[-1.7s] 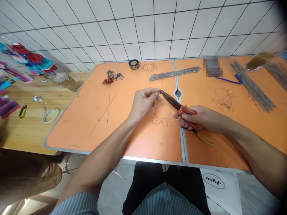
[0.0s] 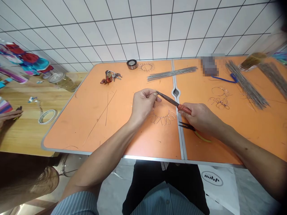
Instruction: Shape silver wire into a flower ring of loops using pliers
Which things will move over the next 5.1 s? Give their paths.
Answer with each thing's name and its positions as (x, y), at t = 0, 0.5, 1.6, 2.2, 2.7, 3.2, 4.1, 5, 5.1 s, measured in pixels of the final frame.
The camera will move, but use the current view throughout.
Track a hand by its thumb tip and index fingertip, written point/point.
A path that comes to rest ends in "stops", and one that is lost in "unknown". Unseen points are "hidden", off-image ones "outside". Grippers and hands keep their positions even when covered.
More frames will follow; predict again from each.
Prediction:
red-handled needle-nose pliers: (177, 105) (178, 103) (180, 99) (180, 100) (179, 103) (178, 104) (176, 106) (184, 120) (189, 137)
thin silver wire piece: (157, 92) (156, 91) (158, 89) (157, 88) (157, 88) (156, 88) (156, 88) (158, 99) (159, 117)
left hand: (158, 93)/(159, 95) (157, 90)/(156, 93) (158, 87)/(157, 90) (159, 88)/(157, 92) (156, 89)/(156, 90) (155, 91)/(157, 91) (156, 90)/(157, 92) (159, 99)/(160, 103) (159, 116)/(160, 118)
right hand: (179, 109)/(187, 116) (181, 105)/(179, 110) (182, 104)/(177, 102) (183, 105)/(176, 99) (178, 108)/(178, 111) (178, 109)/(177, 113) (171, 111)/(180, 119) (186, 130)/(184, 134) (190, 148)/(187, 151)

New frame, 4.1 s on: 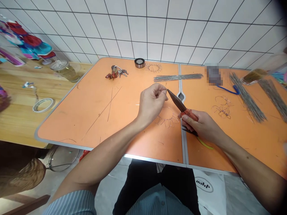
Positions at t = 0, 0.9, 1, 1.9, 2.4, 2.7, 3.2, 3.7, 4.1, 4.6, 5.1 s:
red-handled needle-nose pliers: (184, 110) (192, 124) (195, 142) (186, 186) (187, 180) (191, 176) (194, 170) (195, 163) (196, 162) (197, 162) (198, 159)
thin silver wire piece: (166, 90) (173, 101) (174, 119) (166, 177) (166, 162) (172, 155) (174, 149) (173, 145) (172, 147) (173, 147) (178, 146)
left hand: (166, 92)/(167, 94) (175, 101)/(175, 105) (174, 118)/(174, 120) (161, 177)/(167, 179) (164, 164)/(167, 165) (172, 158)/(171, 160) (174, 148)/(174, 151) (169, 145)/(176, 147) (169, 146)/(176, 150) (170, 146)/(175, 150) (179, 146)/(180, 149)
right hand: (178, 114)/(185, 123) (193, 135)/(190, 139) (196, 153)/(192, 156) (186, 197)/(181, 199) (189, 193)/(192, 204) (190, 188)/(199, 198) (195, 181)/(202, 190) (196, 170)/(195, 177) (193, 168)/(192, 174) (193, 166)/(192, 169) (195, 161)/(196, 167)

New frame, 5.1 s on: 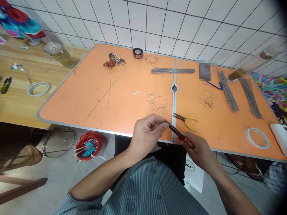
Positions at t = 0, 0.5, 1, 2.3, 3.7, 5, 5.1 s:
red-handled needle-nose pliers: (183, 137) (181, 135) (181, 131) (179, 110) (177, 90) (176, 91) (175, 91)
thin silver wire piece: (168, 123) (166, 121) (164, 117) (167, 123) (165, 75) (162, 74) (161, 75)
left hand: (168, 123)/(168, 126) (168, 121)/(166, 123) (161, 118)/(164, 120) (167, 122)/(164, 124) (169, 75)/(164, 79) (164, 76)/(161, 78) (163, 76)/(161, 78)
right hand: (180, 139)/(180, 143) (180, 138)/(182, 143) (184, 135)/(178, 129) (168, 121)/(169, 117) (178, 94)/(174, 95) (179, 94)/(176, 90) (178, 95)/(175, 91)

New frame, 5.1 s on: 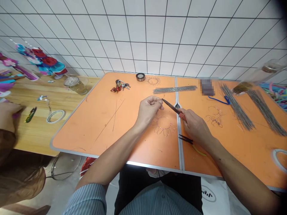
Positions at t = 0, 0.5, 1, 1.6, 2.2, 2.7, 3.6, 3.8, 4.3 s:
red-handled needle-nose pliers: (178, 112) (180, 109) (188, 106) (188, 107) (187, 106) (186, 107) (192, 105) (194, 103) (185, 107)
thin silver wire piece: (162, 100) (165, 102) (170, 106) (178, 117) (177, 116) (177, 117) (177, 112) (174, 109) (178, 117)
left hand: (164, 101)/(162, 103) (167, 102)/(163, 105) (173, 107)/(170, 110) (180, 119)/(176, 123) (173, 118)/(173, 123) (172, 118)/(172, 123) (164, 111)/(166, 115) (160, 107)/(163, 110) (174, 117)/(174, 121)
right hand: (181, 115)/(178, 111) (185, 113)/(179, 107) (182, 113)/(182, 110) (178, 117)/(181, 113) (179, 115)/(180, 112) (178, 116)/(180, 113) (182, 114)/(186, 110) (184, 113)/(188, 109) (178, 117)/(180, 112)

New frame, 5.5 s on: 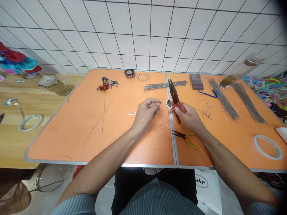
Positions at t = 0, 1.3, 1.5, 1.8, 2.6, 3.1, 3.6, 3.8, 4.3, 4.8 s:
red-handled needle-nose pliers: (177, 102) (186, 102) (186, 102) (187, 102) (183, 104) (181, 105) (181, 104) (181, 103) (176, 106) (172, 110)
thin silver wire piece: (161, 103) (170, 109) (172, 110) (172, 111) (171, 113) (170, 113) (170, 113) (170, 112) (160, 101) (158, 100)
left hand: (161, 104)/(160, 104) (167, 109)/(168, 110) (168, 111)/(170, 113) (166, 113)/(170, 115) (165, 114)/(167, 117) (167, 114)/(168, 118) (168, 115)/(168, 119) (167, 114)/(168, 117) (159, 102)/(160, 104) (157, 102)/(158, 105)
right hand: (174, 106)/(171, 109) (174, 108)/(177, 108) (173, 108)/(178, 109) (173, 109)/(179, 109) (171, 113)/(177, 110) (170, 113)/(175, 110) (170, 113)/(175, 110) (170, 112)/(176, 111) (173, 111)/(170, 110) (172, 115)/(170, 116)

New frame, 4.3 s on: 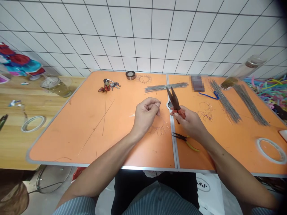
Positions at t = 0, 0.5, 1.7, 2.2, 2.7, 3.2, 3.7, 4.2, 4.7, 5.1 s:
red-handled needle-nose pliers: (177, 108) (173, 112) (175, 111) (183, 105) (183, 103) (171, 110) (169, 113) stops
left hand: (160, 104)/(160, 106) (158, 104)/(159, 107) (160, 103)/(159, 104) (161, 104)/(158, 105) (158, 102)/(153, 104) (158, 102)/(152, 104) (158, 104)/(153, 106) stops
right hand: (174, 113)/(171, 112) (172, 117)/(171, 118) (173, 113)/(169, 110) (176, 109)/(172, 110) (176, 110)/(168, 108) (171, 117)/(170, 122) (171, 120)/(167, 120) (172, 120)/(166, 113) (172, 119)/(166, 109) (172, 119)/(166, 111)

